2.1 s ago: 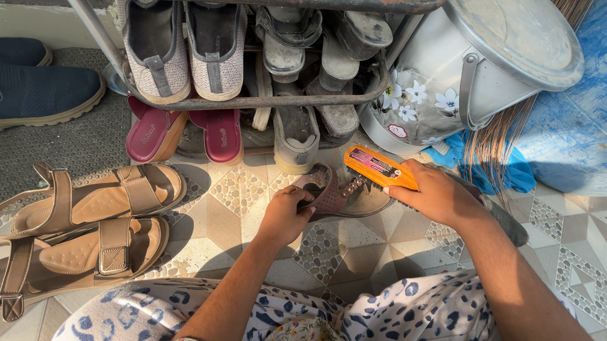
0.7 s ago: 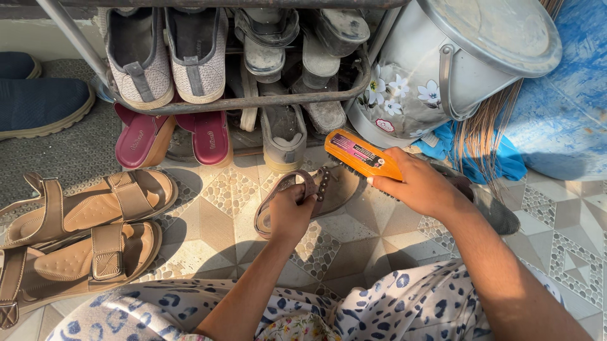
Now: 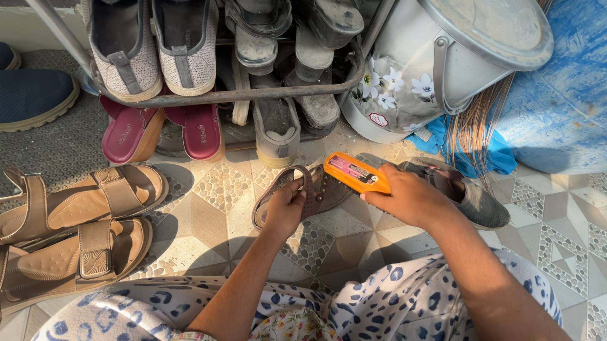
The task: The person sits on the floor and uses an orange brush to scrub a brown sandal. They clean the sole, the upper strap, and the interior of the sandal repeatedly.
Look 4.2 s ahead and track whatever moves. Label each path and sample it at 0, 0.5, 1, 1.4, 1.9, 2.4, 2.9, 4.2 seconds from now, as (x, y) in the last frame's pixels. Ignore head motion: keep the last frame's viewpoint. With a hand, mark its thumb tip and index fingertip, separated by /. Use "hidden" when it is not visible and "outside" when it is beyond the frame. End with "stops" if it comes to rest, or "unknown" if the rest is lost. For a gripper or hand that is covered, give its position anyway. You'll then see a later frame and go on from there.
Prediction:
orange shoe brush: (359, 176) (333, 190) (334, 187) (350, 178) (363, 182) (362, 181) (351, 189) (338, 188)
right hand: (362, 198)/(380, 179) (344, 219)/(358, 193) (345, 213)/(360, 193) (356, 204)/(373, 183) (369, 208)/(389, 189) (366, 206)/(388, 190) (369, 217)/(376, 183) (353, 218)/(364, 193)

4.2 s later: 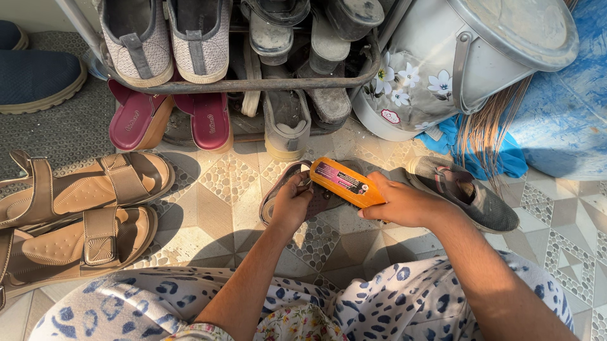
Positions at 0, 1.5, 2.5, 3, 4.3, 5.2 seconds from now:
orange shoe brush: (348, 184) (366, 176) (358, 190) (362, 191) (349, 182) (367, 163)
brown perforated-strap sandal: (311, 191) (310, 190) (312, 191) (312, 190) (315, 191) (332, 192)
left hand: (309, 192)/(311, 174) (307, 191)/(311, 175) (299, 171)/(313, 176) (324, 200)/(323, 183) (324, 203)/(316, 173) (329, 209)/(337, 178)
right hand: (362, 215)/(373, 190) (376, 207)/(391, 181) (381, 223)/(377, 183) (365, 212)/(385, 195) (348, 204)/(368, 196) (368, 183)/(387, 176)

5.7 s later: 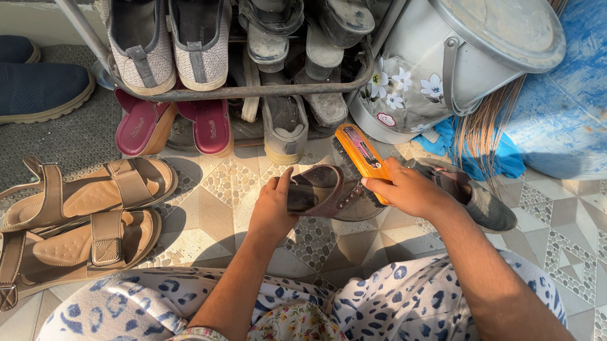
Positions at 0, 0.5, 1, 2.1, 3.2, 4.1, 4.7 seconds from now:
orange shoe brush: (364, 161) (343, 179) (330, 190) (315, 217) (333, 183) (323, 179) (371, 135)
brown perforated-strap sandal: (334, 193) (326, 176) (324, 173) (331, 175) (325, 186) (323, 184) (332, 180)
left hand: (298, 220)/(290, 164) (323, 222)/(290, 172) (316, 219)/(275, 162) (302, 213)/(285, 160) (286, 197)/(281, 168) (284, 198)/(281, 171) (285, 202)/(293, 184)
right hand: (365, 181)/(384, 176) (354, 198)/(362, 180) (333, 215)/(339, 177) (322, 245)/(328, 206) (357, 202)/(342, 167) (357, 189)/(331, 161) (379, 166)/(389, 126)

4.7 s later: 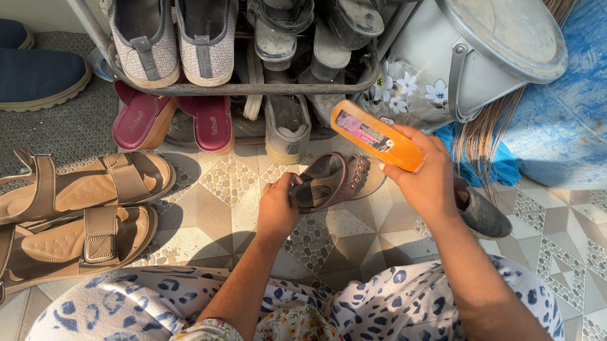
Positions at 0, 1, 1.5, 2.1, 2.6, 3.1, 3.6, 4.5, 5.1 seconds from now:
orange shoe brush: (377, 136) (405, 126) (382, 163) (354, 170) (339, 169) (378, 166) (374, 172) (363, 164) (381, 139)
brown perforated-strap sandal: (335, 180) (340, 168) (323, 176) (316, 176) (310, 177) (321, 171) (317, 173) (308, 168) (322, 160)
left hand: (287, 200)/(296, 183) (327, 182)/(311, 178) (313, 182)/(295, 186) (308, 187)/(298, 181) (311, 193)/(298, 175) (313, 186)/(301, 177) (313, 192)/(296, 179) (302, 165)/(295, 176) (304, 163)/(307, 169)
right hand: (385, 168)/(396, 128) (418, 145)/(411, 138) (406, 172)/(382, 171) (358, 190)/(377, 171) (344, 198)/(354, 157) (378, 187)/(393, 150) (373, 190)/(388, 165) (370, 181)/(379, 156) (381, 175)/(402, 133)

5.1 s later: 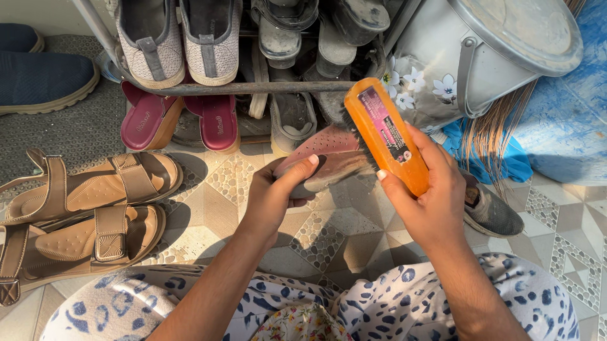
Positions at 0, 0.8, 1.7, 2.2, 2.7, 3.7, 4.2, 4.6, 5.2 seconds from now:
orange shoe brush: (387, 137) (381, 145) (382, 148) (350, 157) (389, 152) (388, 150) (348, 159) (378, 158) (336, 171)
brown perforated-strap sandal: (327, 159) (302, 146) (302, 148) (296, 149) (305, 152) (302, 149) (294, 150) (302, 151) (293, 149)
left hand: (309, 162)/(312, 168) (289, 151)/(284, 150) (292, 153)/(287, 157) (292, 154)/(286, 155) (297, 156)/(288, 160) (295, 155)/(287, 156) (294, 155)/(287, 156) (298, 157)/(289, 159) (291, 153)/(286, 156)
right hand: (387, 174)/(408, 130) (381, 176)/(400, 138) (382, 177)/(403, 137) (354, 194)/(371, 142) (389, 178)/(403, 155) (385, 186)/(403, 166) (348, 195)/(367, 159) (376, 189)/(404, 150) (331, 214)/(353, 153)

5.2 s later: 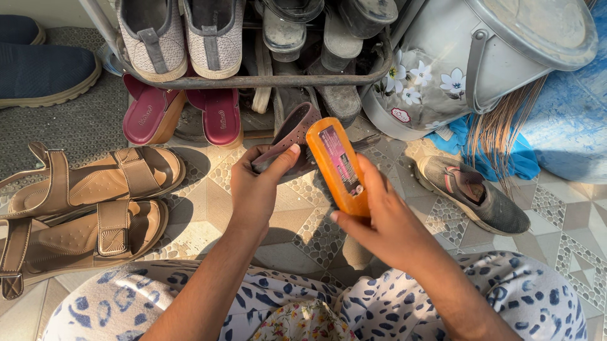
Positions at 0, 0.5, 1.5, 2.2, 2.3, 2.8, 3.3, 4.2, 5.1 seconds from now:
orange shoe brush: (340, 168) (368, 162) (361, 156) (349, 158) (344, 160) (395, 144) (336, 168) (364, 148) (359, 148)
brown perforated-strap sandal: (296, 145) (304, 147) (308, 156) (299, 150) (300, 151) (309, 148) (297, 150) (307, 148) (303, 148)
left hand: (294, 149)/(289, 152) (298, 153)/(289, 156) (307, 162)/(298, 162) (290, 150)/(287, 149) (282, 148)/(283, 151) (287, 149)/(287, 150) (287, 150)/(288, 153) (296, 153)/(290, 157) (294, 152)/(288, 154)
right hand: (334, 210)/(357, 149) (367, 198)/(394, 140) (362, 190)/(374, 136) (356, 196)/(373, 131) (347, 202)/(363, 138) (393, 178)/(417, 127) (336, 208)/(356, 146) (368, 188)/(389, 130) (360, 191)/(383, 131)

